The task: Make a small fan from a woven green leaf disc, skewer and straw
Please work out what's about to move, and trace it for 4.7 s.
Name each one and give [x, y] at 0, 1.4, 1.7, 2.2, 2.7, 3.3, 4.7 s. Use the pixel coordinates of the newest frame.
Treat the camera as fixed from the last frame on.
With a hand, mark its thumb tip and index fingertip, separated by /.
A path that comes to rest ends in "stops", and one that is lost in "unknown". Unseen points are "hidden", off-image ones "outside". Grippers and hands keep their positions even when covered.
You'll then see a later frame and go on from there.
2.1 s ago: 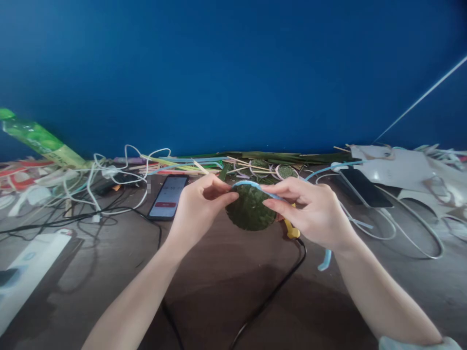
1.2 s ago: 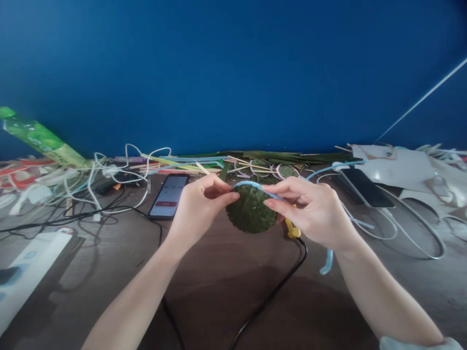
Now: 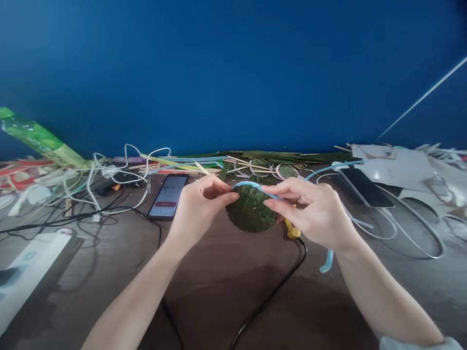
woven green leaf disc on a skewer: [251, 208] [259, 219] [261, 226] [261, 226] [251, 210] [255, 209] [234, 192]
light blue straw: [274, 195] [252, 198] [250, 206] [250, 207] [250, 190] [287, 159] [247, 147]
left hand: [237, 196]/[229, 196] [238, 206]/[241, 210] [245, 212]/[245, 219] [244, 212]/[244, 219] [238, 203]/[235, 211] [240, 203]/[236, 211] [223, 193]/[218, 199]
right hand: [266, 202]/[261, 195] [267, 205]/[255, 201] [264, 208]/[254, 208] [265, 208]/[253, 209] [260, 203]/[259, 202] [262, 193]/[264, 199] [294, 187]/[294, 194]

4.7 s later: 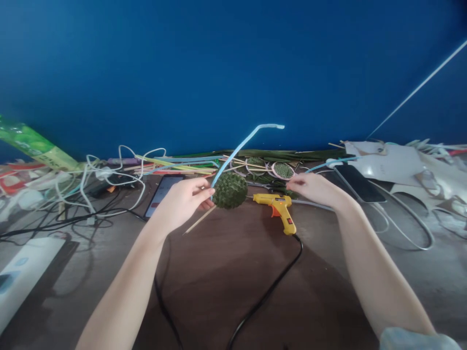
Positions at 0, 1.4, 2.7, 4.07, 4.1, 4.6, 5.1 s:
light blue straw: [241, 146] [258, 147] [273, 162] [272, 157] stops
yellow hot glue gun: [277, 206] [281, 178] [277, 176] [283, 173] [283, 173] [285, 172] [287, 171]
left hand: [218, 192]/[213, 198] [206, 191]/[208, 198] stops
right hand: [289, 185]/[289, 192] [282, 201]/[273, 189] [274, 186]/[271, 189] [280, 184]/[278, 186] [280, 184]/[278, 186] [284, 184]/[283, 189] [285, 184]/[284, 188]

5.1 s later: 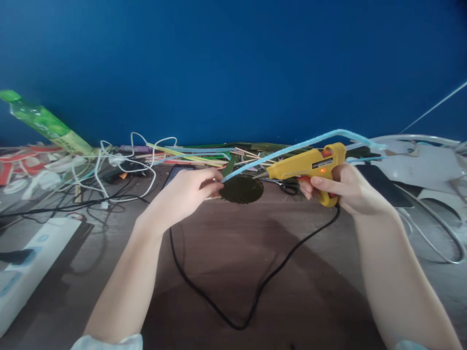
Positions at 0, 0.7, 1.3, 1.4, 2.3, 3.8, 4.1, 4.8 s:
woven green leaf disc on a skewer: [242, 190] [240, 188] [235, 187] [234, 186] [248, 198] [259, 196] stops
light blue straw: [296, 148] [292, 142] [280, 150] [275, 153] [315, 148] [331, 177] [330, 177] [332, 184]
yellow hot glue gun: [312, 166] [314, 166] [311, 169] [306, 172] [282, 204] [294, 213] stops
left hand: [222, 185]/[221, 190] [221, 184]/[220, 188] [219, 183]/[218, 189] [218, 183]/[217, 188] [230, 191]/[229, 196] [239, 192]/[234, 200] [240, 191]/[236, 199] [241, 191]/[238, 199]
right hand: [308, 180]/[306, 185] [311, 179]/[307, 180] [306, 183]/[302, 184] [302, 184]/[295, 183] [273, 191]/[283, 197] [287, 178]/[280, 182] [286, 176]/[278, 177] [277, 186]/[280, 178]

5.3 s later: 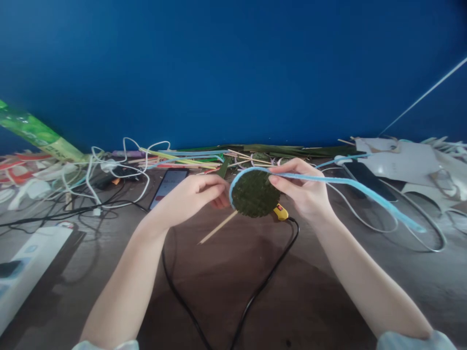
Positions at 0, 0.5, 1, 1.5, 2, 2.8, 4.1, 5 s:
woven green leaf disc on a skewer: [255, 193] [256, 194] [254, 196] [254, 197] [248, 213] [246, 222] [231, 189] [233, 188]
light blue straw: [321, 179] [322, 179] [319, 181] [320, 181] [307, 187] [294, 189] [236, 146] [236, 142]
left hand: [230, 189]/[231, 200] [238, 199]/[231, 202] [236, 203]/[234, 205] [236, 204]/[233, 210] [244, 199]/[238, 198] [240, 196]/[239, 205] [216, 174]/[213, 182] [218, 173]/[215, 179]
right hand: [268, 178]/[270, 174] [268, 178]/[270, 174] [266, 182]/[267, 178] [265, 183]/[266, 180] [255, 196]/[254, 192] [248, 202]/[246, 199] [244, 213]/[243, 208] [243, 204]/[244, 207]

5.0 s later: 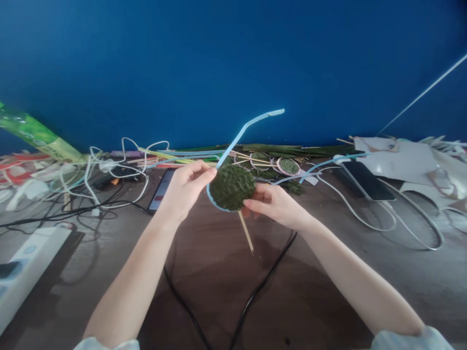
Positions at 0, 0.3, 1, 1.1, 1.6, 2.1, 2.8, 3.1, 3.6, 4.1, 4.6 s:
woven green leaf disc on a skewer: [232, 188] [233, 188] [237, 191] [238, 192] [240, 192] [240, 193] [239, 193] [227, 191] [218, 190] [228, 198] [234, 210]
light blue straw: [235, 142] [236, 142] [228, 144] [231, 144] [239, 146] [245, 148] [246, 148] [232, 146] [223, 144] [240, 152] [261, 166]
yellow hot glue gun: [280, 211] [280, 211] [280, 211] [280, 211] [280, 211] [280, 211] [280, 211] [266, 198] [263, 189] [289, 171] [285, 175]
left hand: [217, 173]/[214, 179] [218, 174]/[213, 182] [223, 184]/[220, 185] [224, 185]/[221, 186] [224, 189]/[230, 182] [225, 188]/[231, 177] [223, 188]/[232, 179] [212, 185]/[220, 177] [203, 183]/[208, 174] [212, 188]/[222, 179] [218, 197]/[225, 189]
right hand: [243, 204]/[244, 206] [243, 202]/[246, 206] [250, 201]/[252, 205] [251, 201]/[253, 204] [253, 200]/[255, 203] [254, 202]/[254, 206] [253, 202]/[252, 204] [271, 196]/[276, 198] [274, 201]/[275, 196] [291, 188]/[284, 176] [285, 189]/[280, 187]

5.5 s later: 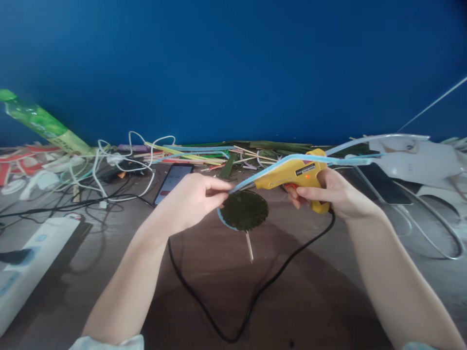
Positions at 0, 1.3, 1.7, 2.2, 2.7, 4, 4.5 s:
woven green leaf disc on a skewer: [244, 210] [241, 209] [241, 209] [240, 208] [238, 206] [252, 217] [256, 220]
light blue straw: [276, 165] [275, 164] [276, 164] [275, 163] [272, 161] [274, 163] [288, 180]
yellow hot glue gun: [299, 174] [306, 173] [308, 173] [311, 173] [310, 173] [276, 197] [276, 197]
left hand: [228, 197]/[234, 192] [225, 196]/[231, 189] [224, 196]/[231, 189] [224, 195]/[230, 188] [222, 194]/[227, 188] [235, 202]/[247, 196] [240, 205]/[252, 198]
right hand: [295, 191]/[292, 189] [305, 190]/[304, 191] [307, 191]/[305, 191] [308, 191]/[308, 191] [310, 191]/[308, 190] [269, 185]/[274, 185] [281, 183]/[276, 184]

